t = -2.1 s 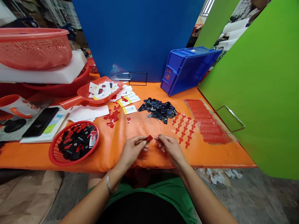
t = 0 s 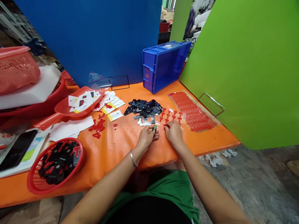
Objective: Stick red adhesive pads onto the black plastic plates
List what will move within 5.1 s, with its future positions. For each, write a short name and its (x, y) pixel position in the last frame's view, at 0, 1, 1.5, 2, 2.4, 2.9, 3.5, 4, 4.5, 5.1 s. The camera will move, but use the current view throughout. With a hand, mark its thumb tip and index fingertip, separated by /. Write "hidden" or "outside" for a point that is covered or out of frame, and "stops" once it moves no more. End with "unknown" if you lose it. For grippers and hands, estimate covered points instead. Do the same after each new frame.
black plastic plate: (154, 129) (150, 140) (150, 142) (149, 142) (150, 142) (150, 143) (150, 143) (150, 145) (87, 136) (53, 156)
red adhesive pad: (166, 126) (154, 139) (151, 144) (151, 143) (151, 144) (151, 142) (151, 141) (152, 144) (89, 133) (55, 154)
left hand: (155, 131)/(155, 128) (151, 146)/(152, 139) (150, 148)/(151, 143) (151, 149)/(151, 143) (151, 145)/(151, 143) (152, 144)/(152, 144) (152, 144)/(152, 144) (153, 145)/(153, 145) (82, 141)/(85, 135) (102, 144)/(107, 140)
right hand: (167, 126)/(165, 126) (155, 139)/(159, 139) (150, 144)/(154, 143) (149, 144)/(153, 144) (149, 144)/(152, 144) (152, 140)/(153, 142) (151, 141)/(157, 134) (151, 139)/(153, 146) (150, 129)/(149, 131) (146, 125)/(146, 126)

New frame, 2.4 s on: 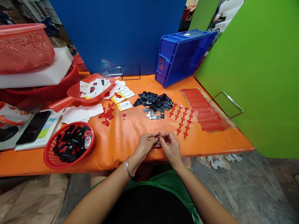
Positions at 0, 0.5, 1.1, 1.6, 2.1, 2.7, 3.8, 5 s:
black plastic plate: (158, 136) (159, 136) (158, 136) (159, 138) (99, 121) (67, 137) stops
red adhesive pad: (159, 137) (160, 136) (159, 134) (160, 137) (101, 119) (68, 135) stops
black plastic plate: hidden hidden hidden hidden hidden (152, 119) (159, 131) (173, 123)
red adhesive pad: hidden hidden hidden hidden hidden hidden (184, 129) (189, 128)
left hand: (160, 138)/(161, 136) (162, 138)/(161, 137) (161, 138)/(161, 137) (162, 139)/(163, 138) (96, 125)/(98, 120) (115, 131)/(119, 128) (162, 129)/(162, 132) (175, 124)/(176, 125)
right hand: (159, 137)/(162, 137) (162, 134)/(163, 136) (161, 134)/(167, 128) (161, 133)/(162, 139) (161, 122)/(159, 124) (156, 118)/(156, 119) (182, 130)/(181, 130) (189, 128)/(191, 129)

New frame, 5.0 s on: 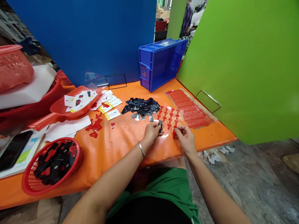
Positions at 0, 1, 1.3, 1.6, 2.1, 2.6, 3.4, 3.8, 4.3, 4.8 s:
black plastic plate: (160, 126) (150, 145) (150, 146) (150, 146) (150, 145) (151, 146) (150, 146) (145, 149) hidden hidden
red adhesive pad: (175, 128) (152, 147) (151, 147) (151, 147) (151, 145) (152, 144) (151, 144) (146, 145) hidden hidden
black plastic plate: hidden hidden hidden hidden hidden hidden hidden hidden (135, 118) (131, 129)
left hand: (162, 126)/(163, 128) (152, 153)/(154, 146) (154, 152)/(154, 147) (153, 152)/(155, 146) (154, 147)/(155, 145) (154, 147)/(154, 146) (154, 148)/(155, 146) (145, 148)/(148, 146) (41, 151)/(46, 142) (116, 134)/(120, 133)
right hand: (175, 129)/(177, 129) (151, 146)/(155, 145) (151, 146)/(155, 145) (151, 146)/(154, 146) (153, 147)/(154, 145) (154, 143)/(154, 144) (151, 143)/(154, 143) (151, 133)/(152, 138) (135, 120)/(139, 118) (138, 129)/(136, 130)

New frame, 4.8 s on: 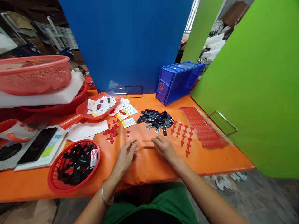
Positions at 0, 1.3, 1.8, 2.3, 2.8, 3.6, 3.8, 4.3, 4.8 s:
black plastic plate: (148, 141) (179, 136) (178, 138) (163, 155) (163, 154) (163, 154) (163, 155) stops
red adhesive pad: hidden (185, 140) (189, 143) (166, 155) stops
left hand: (137, 144)/(139, 143) (181, 136)/(180, 138) (180, 141)/(179, 141) (165, 160)/(166, 157) stops
right hand: (155, 142)/(152, 142) (186, 143)/(184, 143) (188, 143)/(190, 144) (166, 155)/(168, 154) (165, 155)/(167, 155) (166, 156)/(166, 155) (168, 153)/(167, 154) (166, 152)/(167, 153) (167, 150)/(167, 158)

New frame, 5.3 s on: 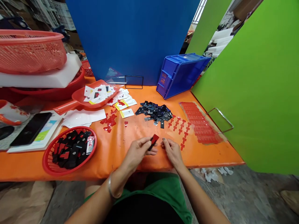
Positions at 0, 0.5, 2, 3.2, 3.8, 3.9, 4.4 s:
black plastic plate: hidden hidden (144, 141) (178, 136) (178, 138) (175, 142) (161, 148)
red adhesive pad: hidden hidden hidden (185, 143) (187, 146) (182, 146) (165, 150)
left hand: (152, 141)/(154, 139) (77, 133)/(79, 127) (142, 142)/(144, 141) (179, 138)/(179, 137) (179, 140)/(177, 139) (176, 144)/(174, 143) (163, 154)/(163, 149)
right hand: (164, 139)/(162, 146) (162, 124)/(164, 126) (151, 145)/(145, 138) (186, 146)/(183, 146) (188, 145)/(191, 146) (182, 146)/(185, 147) (164, 149)/(167, 149)

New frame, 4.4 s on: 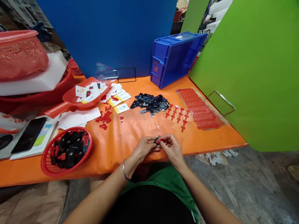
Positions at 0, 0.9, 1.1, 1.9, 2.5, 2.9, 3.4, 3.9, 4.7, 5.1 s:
black plastic plate: (158, 139) (157, 139) (158, 139) (159, 140) (158, 140) (158, 141) (87, 131) (85, 144) stops
red adhesive pad: (161, 141) (159, 140) (159, 141) (160, 138) (159, 138) (160, 139) (89, 129) (85, 141) stops
black plastic plate: hidden hidden hidden hidden hidden hidden hidden (141, 111) (136, 136) (137, 135)
left hand: (160, 145)/(160, 140) (160, 145)/(160, 140) (160, 144)/(160, 140) (161, 142)/(160, 140) (160, 141)/(159, 140) (161, 141)/(158, 140) (77, 136)/(81, 129) (109, 142)/(114, 138) (133, 137)/(136, 136) (135, 136)/(137, 135)
right hand: (160, 140)/(163, 140) (159, 140)/(162, 140) (158, 140)/(161, 140) (162, 138)/(162, 138) (159, 137)/(166, 131) (159, 135)/(160, 141) (155, 118)/(154, 120) (142, 111)/(141, 112) (143, 136)/(136, 133) (141, 137)/(136, 134)

